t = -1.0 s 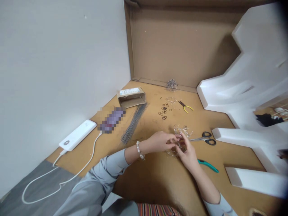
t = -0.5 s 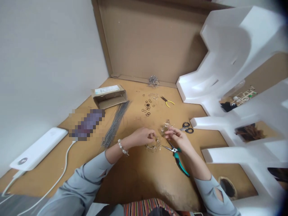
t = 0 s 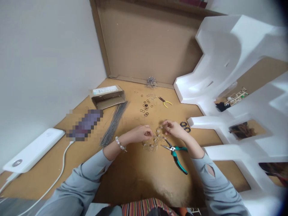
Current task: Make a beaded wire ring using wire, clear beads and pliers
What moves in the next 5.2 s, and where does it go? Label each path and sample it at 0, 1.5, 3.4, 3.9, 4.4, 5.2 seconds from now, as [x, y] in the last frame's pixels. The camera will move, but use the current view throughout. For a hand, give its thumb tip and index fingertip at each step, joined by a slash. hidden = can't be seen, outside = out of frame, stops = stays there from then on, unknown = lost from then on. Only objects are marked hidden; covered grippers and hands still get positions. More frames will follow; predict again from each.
small dark loop: hidden hidden hidden [151, 102] [155, 100] [164, 118]
left hand: [151, 137]/[152, 138] [147, 145]/[148, 138] unknown
right hand: [166, 129]/[163, 126] [160, 133]/[157, 132] [164, 121]/[160, 119] [151, 107]/[152, 104] [154, 104]/[154, 104] [168, 121]/[166, 117]

